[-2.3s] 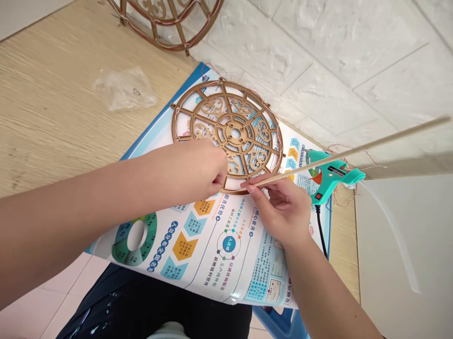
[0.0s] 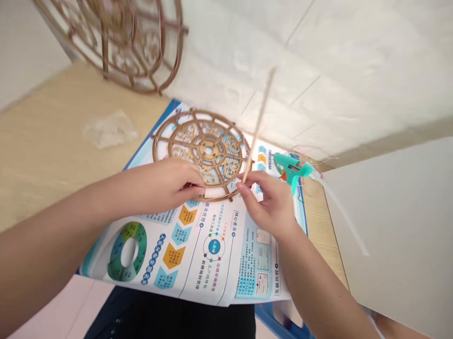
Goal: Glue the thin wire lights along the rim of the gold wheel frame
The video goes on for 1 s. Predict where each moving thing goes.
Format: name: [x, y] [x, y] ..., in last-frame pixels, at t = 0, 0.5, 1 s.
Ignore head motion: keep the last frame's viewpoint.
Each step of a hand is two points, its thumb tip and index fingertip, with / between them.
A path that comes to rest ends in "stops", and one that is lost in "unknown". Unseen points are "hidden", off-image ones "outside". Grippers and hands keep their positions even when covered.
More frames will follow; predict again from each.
thin wooden stick: [259, 124] hidden [157, 287]
gold wheel frame with wire lights: [206, 152] [214, 158] [214, 158]
right hand: [240, 186]/[236, 183] [279, 219]/[280, 222] [286, 178]/[288, 183]

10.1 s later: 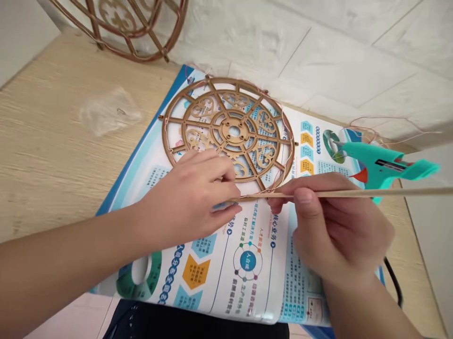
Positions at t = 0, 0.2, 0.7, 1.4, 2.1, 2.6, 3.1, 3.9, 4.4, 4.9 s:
thin wooden stick: [347, 193] [319, 192] [301, 192] [299, 194] [302, 195] [304, 195] [302, 190] [318, 187] [316, 188] [310, 193]
left hand: [240, 199]/[234, 202] [238, 197]/[225, 207] [239, 196]/[226, 210] [240, 198]/[227, 208] [236, 197]/[228, 208] [237, 201]/[231, 211] stops
right hand: [289, 192]/[279, 202] [282, 191]/[274, 193] [286, 187]/[274, 194] [277, 189]/[270, 197] unknown

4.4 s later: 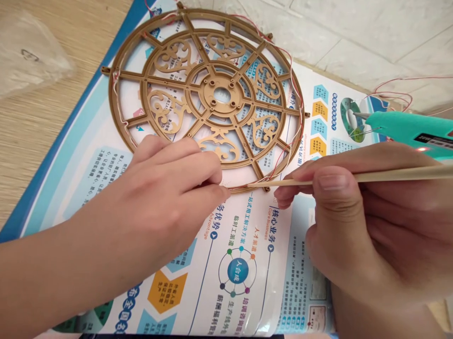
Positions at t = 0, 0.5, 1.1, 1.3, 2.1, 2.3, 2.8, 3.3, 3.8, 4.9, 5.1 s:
thin wooden stick: [352, 178] [342, 187] [333, 184] [334, 186] [355, 187] [365, 187] hidden hidden hidden hidden [399, 187]
gold wheel frame with wire lights: [219, 96] [219, 99] [215, 100] [215, 101] [213, 97] [211, 96] [209, 92] [206, 91] [210, 92] [207, 92] [206, 93]
left hand: [225, 197]/[214, 210] [225, 200]/[216, 209] [216, 198]/[215, 205] [213, 201]/[217, 207] [211, 199]/[215, 208] [214, 198]/[219, 206] [208, 196]/[215, 214] [208, 199]/[202, 221] [200, 207]/[212, 211] [203, 203]/[196, 223] [202, 201]/[196, 223]
right hand: [302, 171]/[288, 185] [297, 181]/[282, 195] [300, 168]/[280, 196] [308, 175]/[285, 195] [298, 186]/[279, 194] [303, 184]/[285, 191] unknown

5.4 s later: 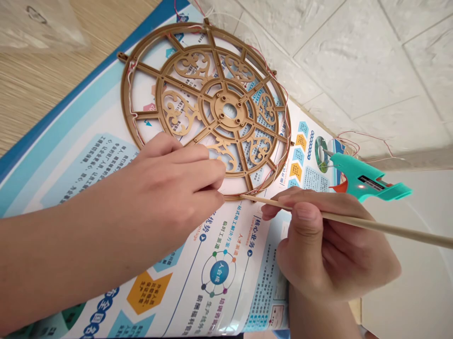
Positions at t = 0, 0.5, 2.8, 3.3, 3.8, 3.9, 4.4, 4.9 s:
teal hot glue gun: [367, 180] [367, 180] [367, 180] [367, 180] [367, 180] [367, 180] [400, 195] [449, 202]
gold wheel frame with wire lights: [226, 111] [226, 112] [243, 89] [253, 110] [272, 127] [278, 133] [271, 119] hidden
left hand: [203, 203]/[188, 226] [199, 205]/[188, 226] [157, 117]/[217, 111] [222, 193]/[218, 174] unknown
right hand: [290, 204]/[277, 208] [278, 202]/[270, 203] unknown

